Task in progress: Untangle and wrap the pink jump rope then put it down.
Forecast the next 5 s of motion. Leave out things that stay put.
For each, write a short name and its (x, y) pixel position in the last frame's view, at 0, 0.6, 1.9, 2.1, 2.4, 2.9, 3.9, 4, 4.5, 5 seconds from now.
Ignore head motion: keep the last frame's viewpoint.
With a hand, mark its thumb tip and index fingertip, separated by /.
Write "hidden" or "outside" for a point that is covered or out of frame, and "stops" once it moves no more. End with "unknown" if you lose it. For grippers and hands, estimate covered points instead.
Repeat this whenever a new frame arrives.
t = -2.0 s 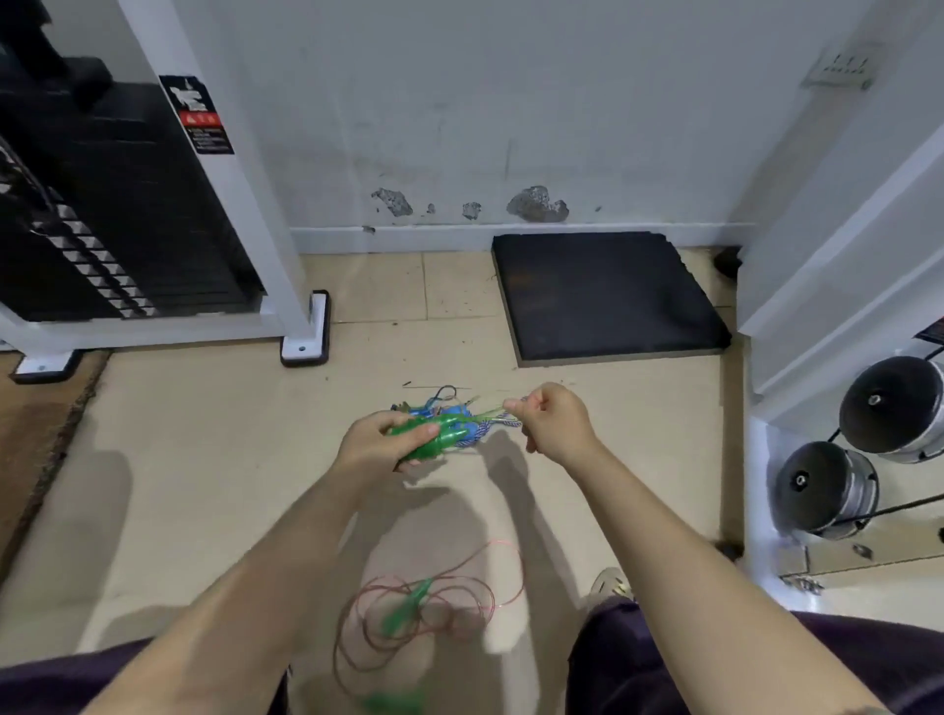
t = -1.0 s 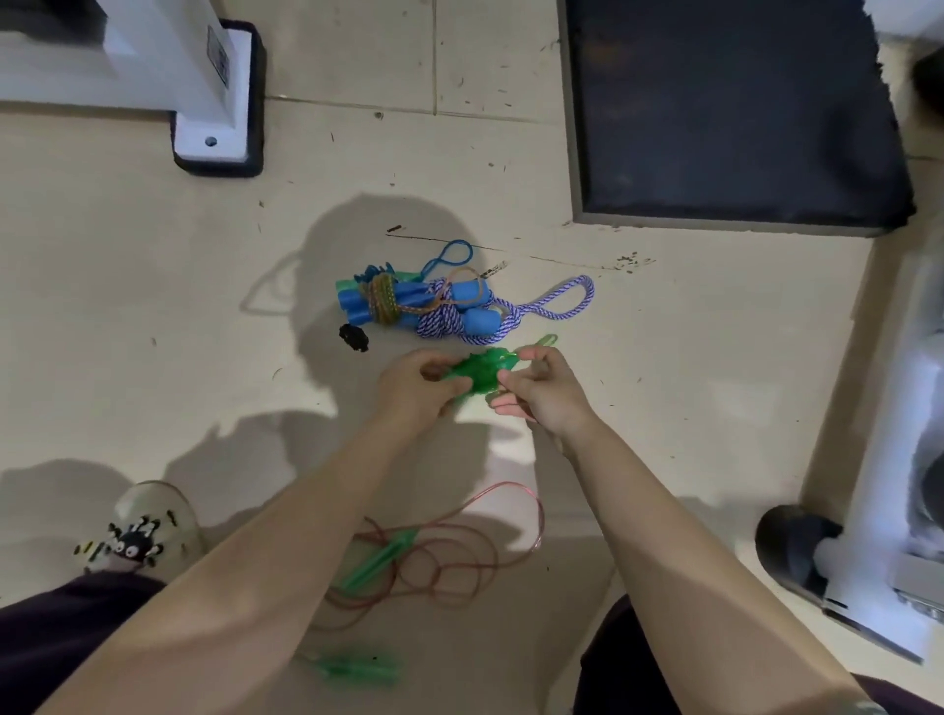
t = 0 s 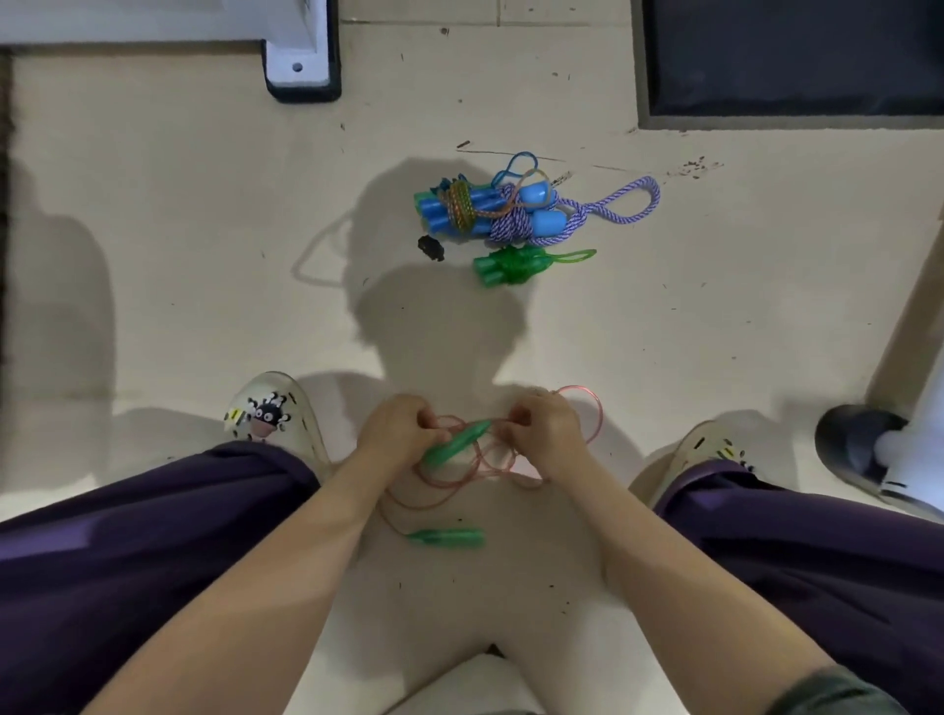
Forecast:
pink jump rope with green handles: (462, 458) (510, 368) hidden hidden hidden hidden hidden outside hidden hidden
left hand: (448, 434)/(432, 431) (479, 262)/(485, 245) unknown
right hand: (501, 427)/(517, 432) (539, 339)/(572, 336) unknown

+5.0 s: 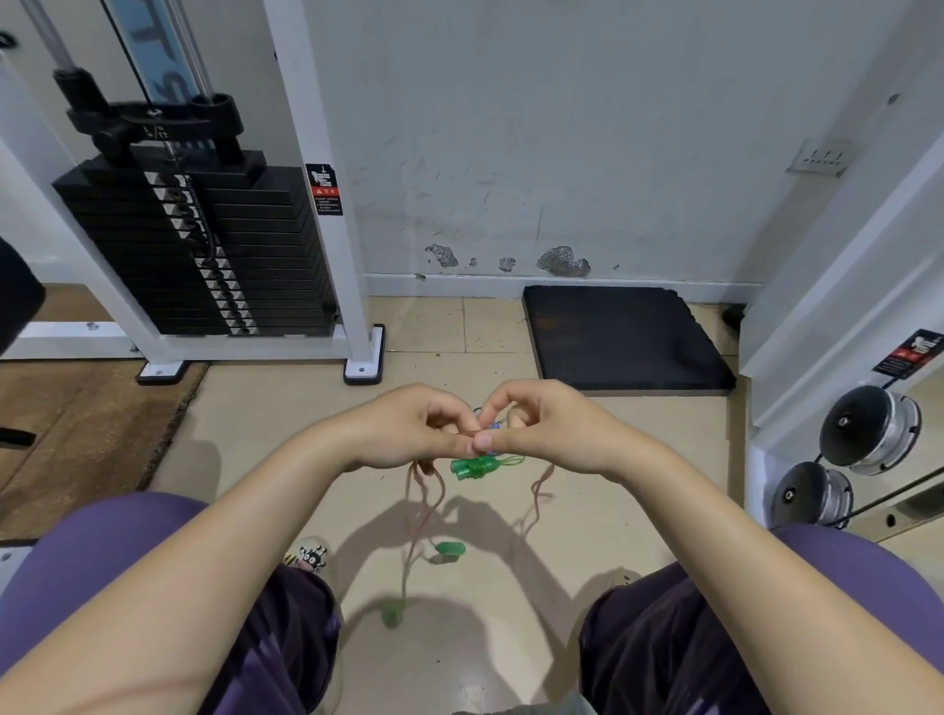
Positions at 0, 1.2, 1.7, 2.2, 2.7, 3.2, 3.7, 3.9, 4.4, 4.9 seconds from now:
pink jump rope with green handles: (437, 494) (498, 468) (511, 461) (491, 501) (499, 487) (501, 509) (495, 495) (509, 484) (497, 497) (500, 490)
left hand: (483, 444)/(479, 452) (450, 358)/(448, 379) (467, 418)/(463, 383) (470, 399)/(462, 397) (469, 388)/(473, 405) (454, 391)/(460, 413) (447, 356)/(454, 370) (451, 370)/(449, 399) (430, 340)/(432, 368) (453, 360)/(448, 383)
right hand: (475, 441)/(485, 433) (507, 403)/(514, 412) (505, 392)/(517, 406) (492, 405)/(500, 412) (491, 401)/(501, 420) (491, 435)/(498, 438) (484, 445)/(499, 452) (493, 443)/(519, 457) (489, 441)/(506, 461) (490, 446)/(509, 464)

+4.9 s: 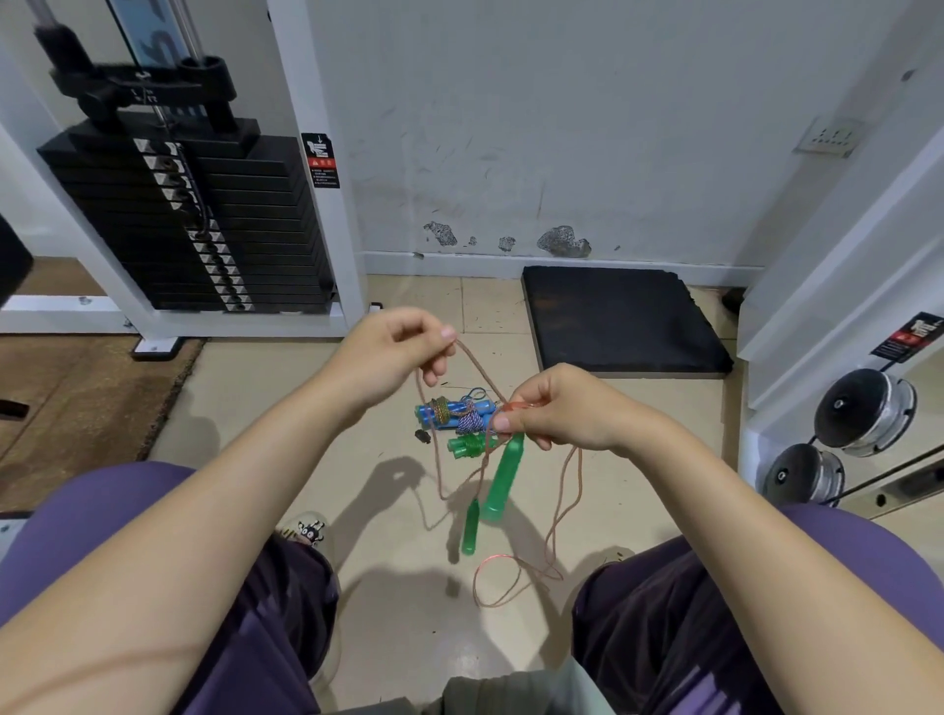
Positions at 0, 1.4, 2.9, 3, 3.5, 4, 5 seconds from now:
pink jump rope with green handles: (499, 464) (508, 474) (468, 457) (466, 460) (466, 464) (462, 474) (466, 462)
left hand: (453, 335)/(448, 357) (460, 438)/(460, 402) (483, 383)/(486, 419) (488, 398)/(491, 425) (477, 384)/(479, 409) (475, 384)/(470, 406) (482, 382)/(487, 408)
right hand: (489, 422)/(508, 439) (506, 400)/(499, 414) (482, 403)/(487, 385) (483, 404)/(489, 391) (488, 396)/(503, 365) (492, 416)/(494, 361) (494, 383)/(506, 376)

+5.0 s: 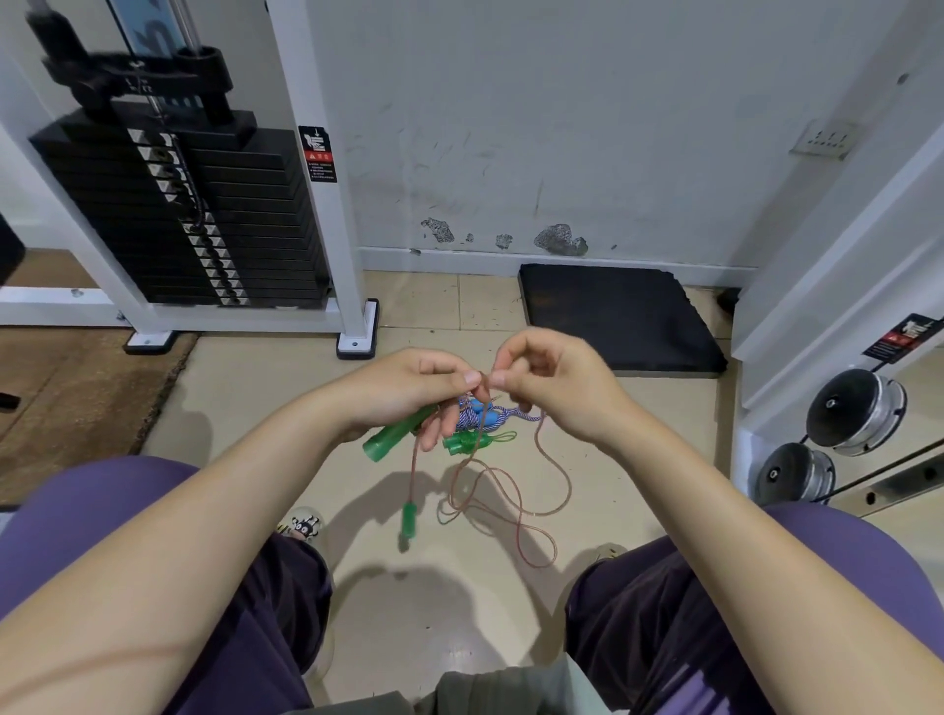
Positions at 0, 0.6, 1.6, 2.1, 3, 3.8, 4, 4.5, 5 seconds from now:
pink jump rope with green handles: (462, 457) (458, 452) (471, 413) (477, 387) (490, 437) (493, 395) (494, 388) (492, 335) (443, 332)
left hand: (479, 377)/(483, 403) (466, 377)/(469, 396) (473, 419)/(471, 419) (476, 389)/(462, 412) (491, 457)/(470, 453) (490, 375)/(474, 395) (489, 371)/(478, 403) (467, 331)/(479, 353) (419, 324)/(409, 342)
right hand: (491, 379)/(503, 372) (537, 328)/(551, 328) (501, 376)/(505, 375) (520, 354)/(526, 360) (478, 409)/(478, 406) (491, 355)/(501, 364) (497, 342)/(507, 356) (493, 358)/(480, 346) (465, 382)/(477, 402)

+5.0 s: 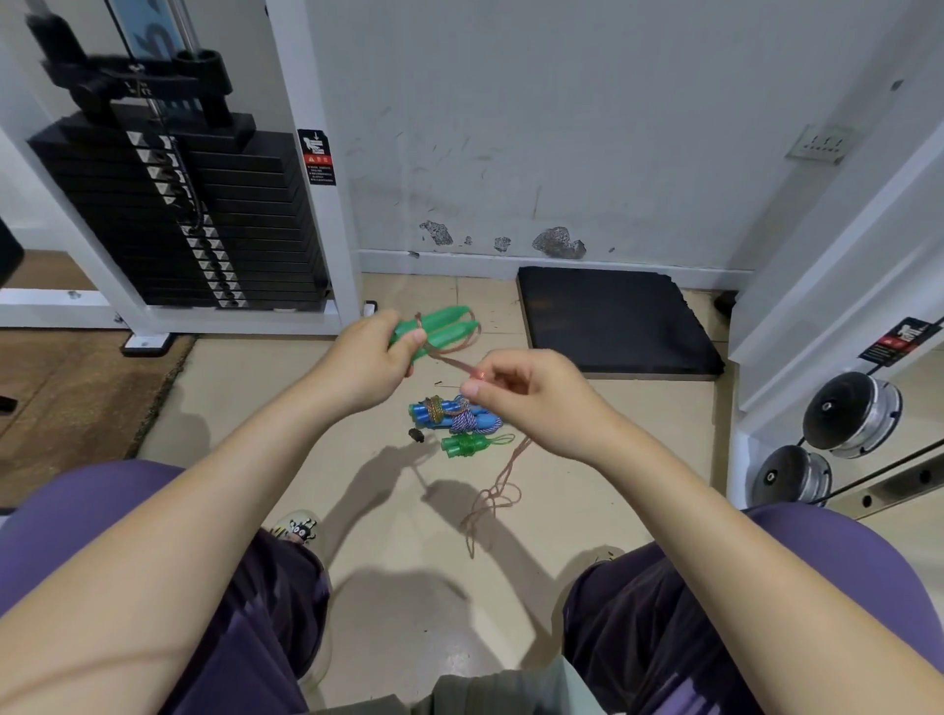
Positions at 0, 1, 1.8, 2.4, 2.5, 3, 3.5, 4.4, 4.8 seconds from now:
pink jump rope with green handles: (441, 335) (492, 378) (498, 421) (470, 395) (449, 350) (461, 318) (451, 331) (500, 411) (498, 404)
left hand: (417, 327)/(407, 345) (474, 369)/(470, 386) (499, 407)/(478, 431) (465, 388)/(451, 405) (440, 344)/(438, 360) (445, 313)/(454, 331) (435, 315)/(417, 341) (501, 393)/(483, 416) (507, 391)/(481, 413)
right hand: (464, 385)/(475, 405) (492, 347)/(495, 369) (480, 374)/(491, 366) (480, 388)/(522, 401) (486, 382)/(522, 404) (489, 367)/(471, 389) (480, 366)/(490, 403) (502, 334)/(509, 361) (495, 339)/(498, 367)

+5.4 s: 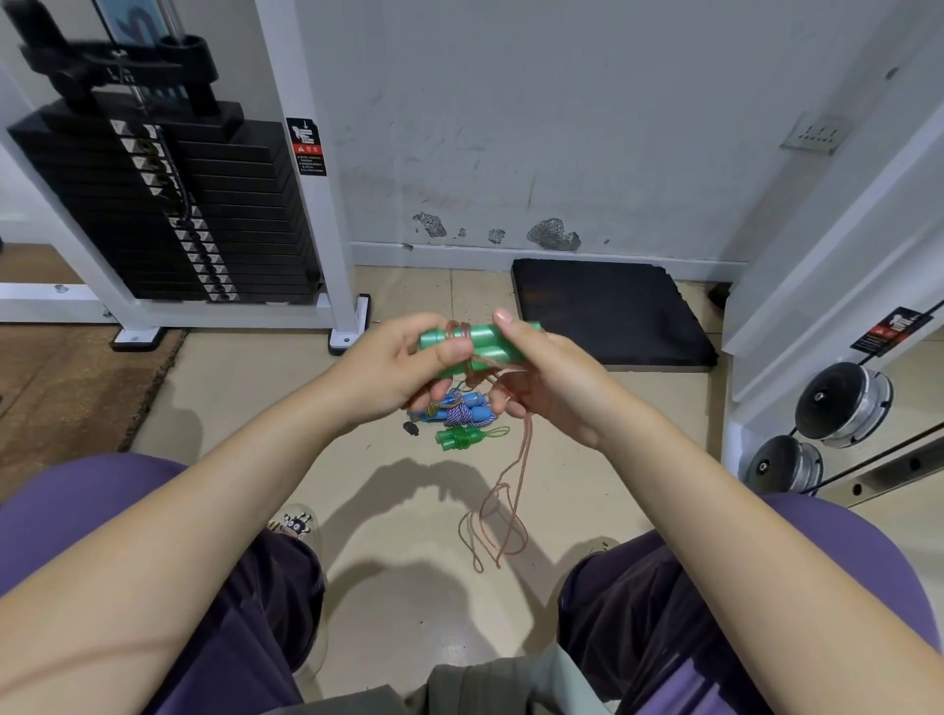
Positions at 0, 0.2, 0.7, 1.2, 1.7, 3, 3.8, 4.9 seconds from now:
pink jump rope with green handles: (476, 349) (448, 305) (467, 375) (483, 386) (429, 302) (470, 344) (423, 308) (485, 374)
left hand: (471, 338)/(467, 352) (439, 294)/(442, 315) (469, 367)/(439, 387) (485, 379)/(468, 392) (418, 290)/(420, 316) (463, 337)/(465, 353) (413, 295)/(402, 324) (477, 364)/(464, 382)
right hand: (488, 316)/(470, 353) (456, 353)/(463, 345) (481, 338)/(491, 359) (482, 348)/(495, 353) (446, 386)/(435, 374) (483, 326)/(478, 323) (447, 369)/(468, 390) (491, 315)/(493, 350)

